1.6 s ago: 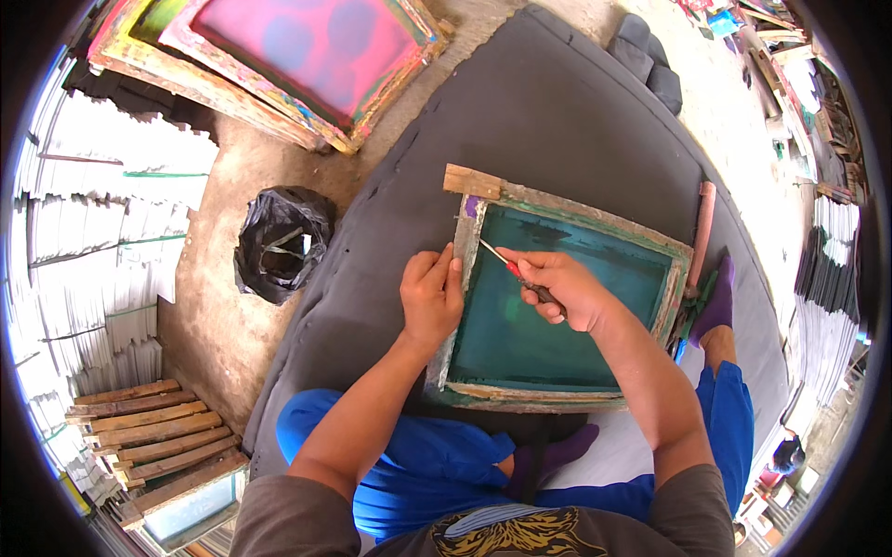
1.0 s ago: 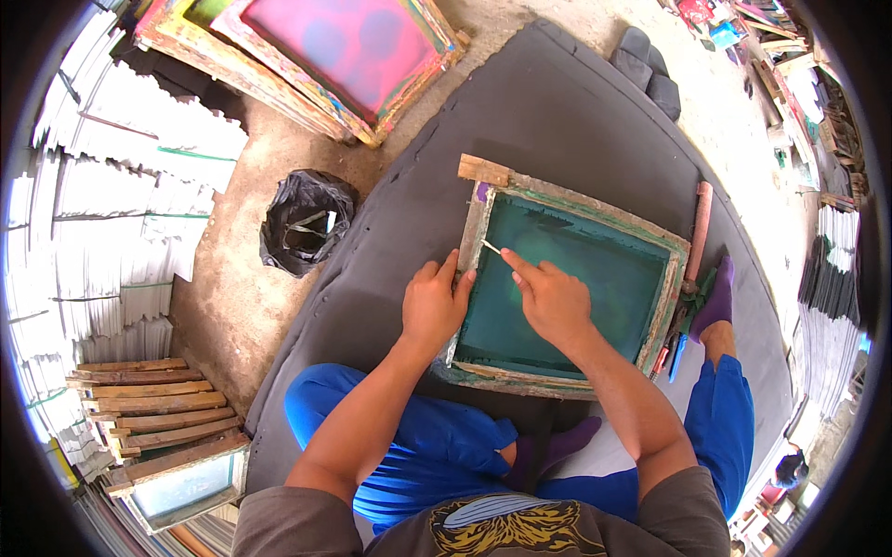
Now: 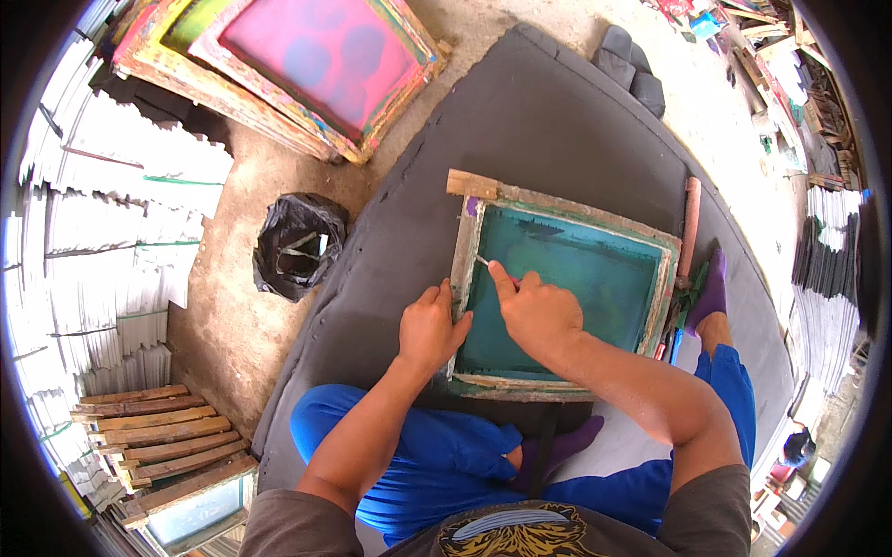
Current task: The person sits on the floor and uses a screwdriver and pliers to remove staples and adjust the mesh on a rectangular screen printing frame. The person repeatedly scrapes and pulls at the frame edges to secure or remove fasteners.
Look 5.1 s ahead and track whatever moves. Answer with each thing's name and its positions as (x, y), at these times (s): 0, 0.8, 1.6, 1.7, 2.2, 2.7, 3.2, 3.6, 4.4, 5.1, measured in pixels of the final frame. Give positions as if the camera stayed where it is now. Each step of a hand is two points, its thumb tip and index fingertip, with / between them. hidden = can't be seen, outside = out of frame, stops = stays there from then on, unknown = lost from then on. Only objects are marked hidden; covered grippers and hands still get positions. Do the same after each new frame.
wooden screen printing frame with green mesh: (560, 292) (559, 293) (530, 287) (531, 288) (531, 287) stops
red-handled screwdriver: (507, 276) (502, 277) (487, 263) (484, 260) (473, 254) (469, 253) (473, 254) (482, 263) (468, 262) (470, 261)
left hand: (467, 316)/(446, 281) (466, 316)/(443, 282) (437, 291)/(421, 253) (438, 291)/(421, 254) (439, 289)/(422, 250) (440, 287)/(424, 270) (437, 286)/(421, 273) (441, 285)/(424, 272) stops
right hand: (516, 298)/(498, 268) (510, 292)/(495, 262) (491, 254)/(475, 246) (488, 260)/(475, 243) (488, 277)/(475, 251) (484, 287)/(471, 254) (481, 279)/(473, 256) (482, 269)/(471, 250) (482, 292)/(473, 259) (479, 281)/(470, 254)

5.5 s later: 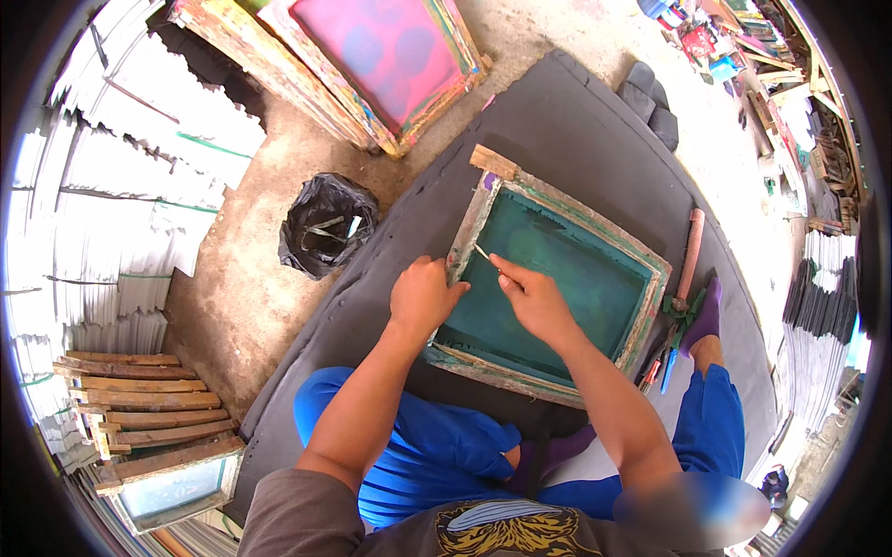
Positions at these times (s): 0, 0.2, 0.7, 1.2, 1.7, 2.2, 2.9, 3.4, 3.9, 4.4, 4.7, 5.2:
red-handled screwdriver: (498, 267) (491, 269) (489, 266) (492, 269) (495, 271) (491, 271) (498, 286) (492, 279) (487, 281) (491, 285) (496, 295) (497, 296)
left hand: (463, 289)/(442, 274) (459, 298)/(436, 289) (460, 297)/(439, 293) (459, 295)/(437, 292) (462, 297)/(438, 296) stops
right hand: (501, 279)/(492, 254) (500, 290)/(491, 266) (500, 292)/(492, 265) (497, 285)/(489, 261) (504, 292)/(496, 267) (499, 297)/(493, 270) (501, 290)/(492, 268) (503, 304)/(494, 276) (505, 314)/(493, 275) (495, 304)/(489, 276) stops

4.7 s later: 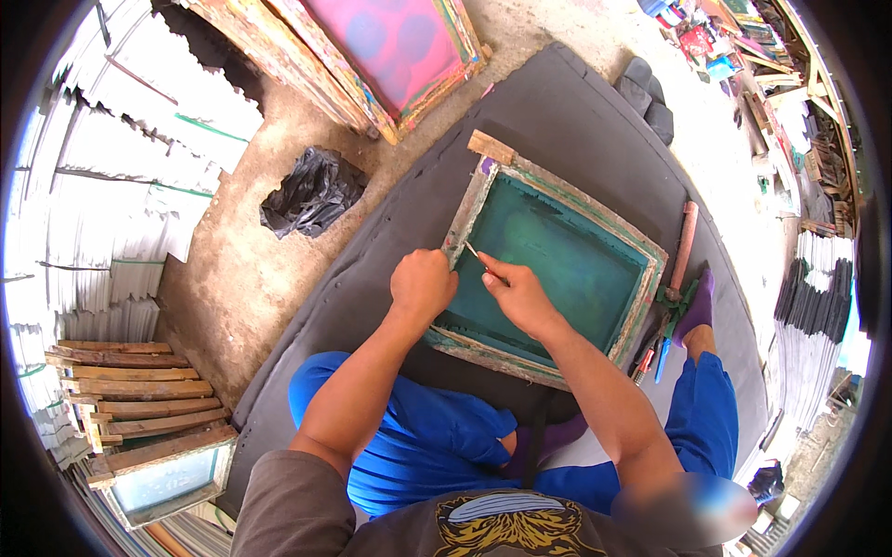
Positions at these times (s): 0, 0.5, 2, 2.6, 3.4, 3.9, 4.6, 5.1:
left hand: (453, 277)/(434, 275) (451, 278)/(431, 276) (451, 297)/(432, 289) (447, 293)/(429, 286) (447, 295)/(427, 288) (456, 280)/(436, 278) stops
right hand: (488, 275)/(479, 246) (488, 277)/(479, 252) (494, 295)/(486, 263) (491, 296)/(487, 271) (485, 288)/(478, 260) (493, 284)/(488, 259) (493, 288)/(487, 261) (491, 293)/(486, 262)

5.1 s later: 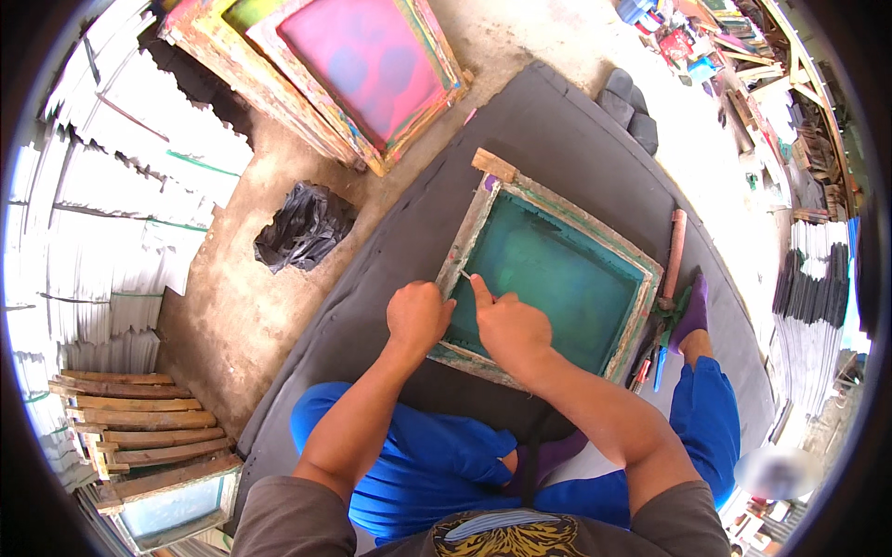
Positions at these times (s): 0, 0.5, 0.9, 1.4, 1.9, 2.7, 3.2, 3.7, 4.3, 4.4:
wooden screen printing frame with green mesh: (539, 284) (537, 286) (538, 289) (538, 288) (541, 290) (535, 292) (536, 290) (540, 292) (550, 317) (548, 314)
red-handled screwdriver: (478, 284) (475, 287) (479, 297) (475, 286) (481, 304) (474, 299) (474, 289) (516, 313) (578, 351) (585, 352)
left hand: (452, 305)/(431, 303) (447, 304)/(427, 305) (447, 306)/(428, 306) (446, 305)/(426, 306) (450, 310)/(427, 305) (430, 325)/(421, 309) (432, 326)/(419, 313) (438, 317)/(416, 309) (448, 354)/(421, 348) (445, 357)/(419, 352)
right hand: (488, 311)/(481, 281) (484, 308)/(479, 284) (479, 306)/(472, 277) (484, 309)/(476, 285) (488, 295)/(479, 274) (484, 312)/(476, 286) (482, 298)/(472, 273) (509, 317)/(512, 302) (572, 338)/(583, 328) (601, 336)/(613, 328)

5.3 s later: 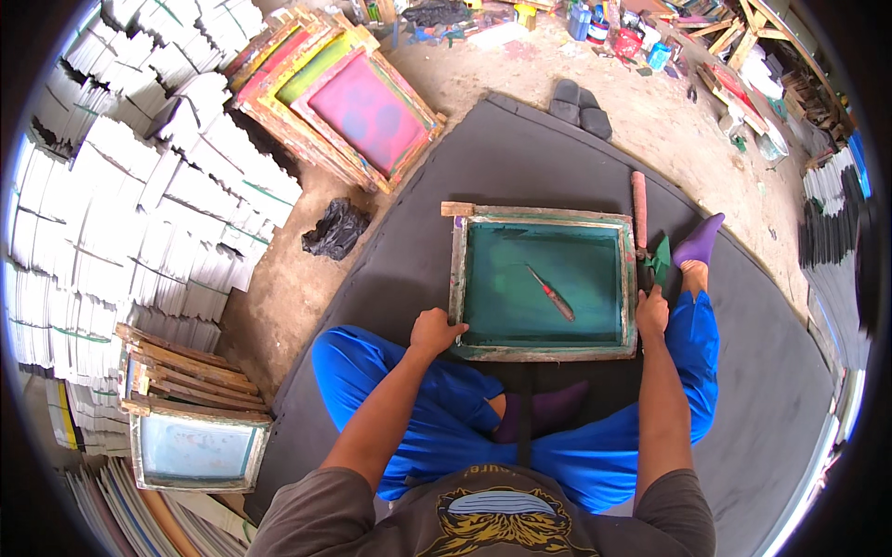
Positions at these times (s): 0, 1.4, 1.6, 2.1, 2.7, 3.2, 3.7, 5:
dark metal pliers: (647, 284) (464, 321) (466, 318) (473, 315) stops
left hand: (467, 328)/(445, 330) (452, 304)/(449, 306) (452, 303)/(447, 306) (453, 302)/(447, 306) (453, 302)/(446, 307) (454, 301)/(447, 305) (455, 299)/(447, 304) (405, 261)/(400, 269)
right hand: (641, 290)/(653, 289) (462, 315)/(468, 312) (458, 321)/(466, 318) (466, 321)/(468, 321) (471, 324)/(472, 326) (476, 320)/(481, 322) (474, 319)/(481, 320) (473, 302)/(469, 321)

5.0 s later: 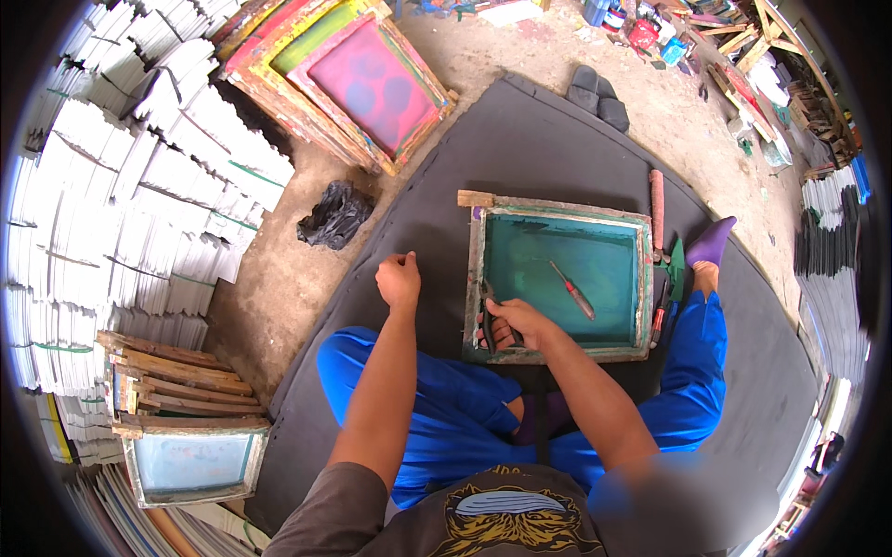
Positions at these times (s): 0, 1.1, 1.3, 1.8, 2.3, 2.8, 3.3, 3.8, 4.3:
left hand: (411, 253)/(405, 261) (467, 294)/(463, 280) stops
right hand: (487, 300)/(481, 319) (484, 309)/(487, 320) (488, 324)/(490, 321) (494, 317)/(498, 307) (490, 296)/(494, 313) (496, 321)/(499, 317) (501, 311)/(500, 302) (491, 305)/(500, 309) (488, 299)/(495, 312)

